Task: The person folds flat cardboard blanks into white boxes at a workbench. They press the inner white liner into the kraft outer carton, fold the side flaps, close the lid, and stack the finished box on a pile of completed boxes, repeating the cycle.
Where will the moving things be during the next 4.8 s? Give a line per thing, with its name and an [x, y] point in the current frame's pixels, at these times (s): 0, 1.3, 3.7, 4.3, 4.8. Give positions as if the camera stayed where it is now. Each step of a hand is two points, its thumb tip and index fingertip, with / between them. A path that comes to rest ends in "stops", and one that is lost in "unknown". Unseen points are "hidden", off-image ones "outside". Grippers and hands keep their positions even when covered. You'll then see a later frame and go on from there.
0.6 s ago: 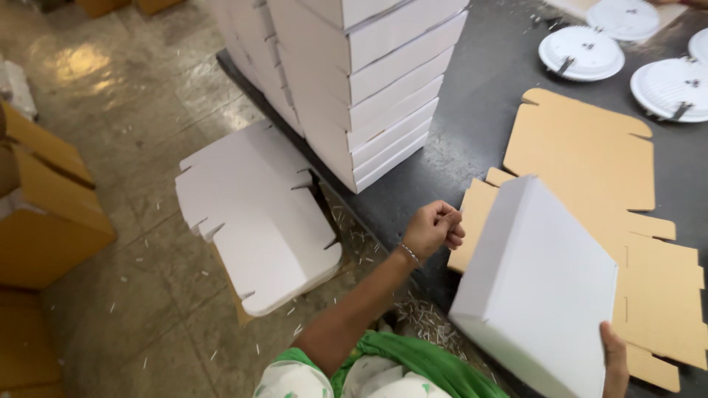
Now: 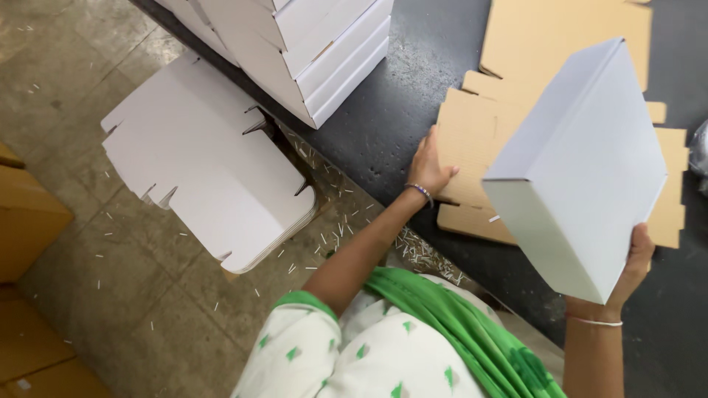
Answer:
white folded box: [577, 171] [382, 114] stops
kraft box blank with white back: [520, 94] [539, 135] [588, 190] [584, 192] [569, 216]
stack of flat kraft blanks: [509, 127] [529, 167] [621, 226] [614, 230] [593, 242]
left hand: [460, 164]/[432, 120] [432, 206]/[432, 167] [468, 216]/[455, 180] [455, 161]/[439, 131] [436, 214]/[425, 184]
right hand: [642, 231]/[614, 207] [650, 223]/[684, 231] outside [684, 289]/[705, 277] [528, 285]/[533, 267]

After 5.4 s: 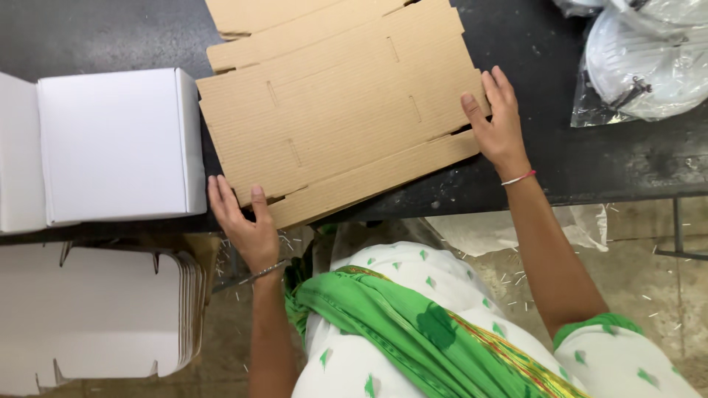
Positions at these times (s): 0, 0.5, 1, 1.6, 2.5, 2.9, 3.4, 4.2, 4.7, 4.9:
kraft box blank with white back: [337, 94] [347, 82] [339, 70] [346, 68] [348, 81] [347, 95] [335, 94] [344, 74] [357, 75] [367, 72]
stack of flat kraft blanks: [345, 116] [284, 141] [203, 174] stops
left hand: [258, 186]/[220, 174] [273, 181]/[277, 169] [376, 161]/[345, 126] [271, 52]/[262, 51] [232, 10]/[249, 35] [268, 191]/[277, 195] [335, 191]/[320, 166] [227, 22]/[263, 16] [268, 55]/[275, 59] [295, 74]/[262, 60]
right hand: [464, 94]/[485, 72] [469, 108]/[467, 111] [366, 152]/[381, 107] [390, 21]/[392, 11] outside/[377, 8] [511, 92]/[481, 116] [383, 205]/[381, 182] [398, 156]/[385, 153] [403, 157]/[396, 153] [414, 149]/[405, 144]

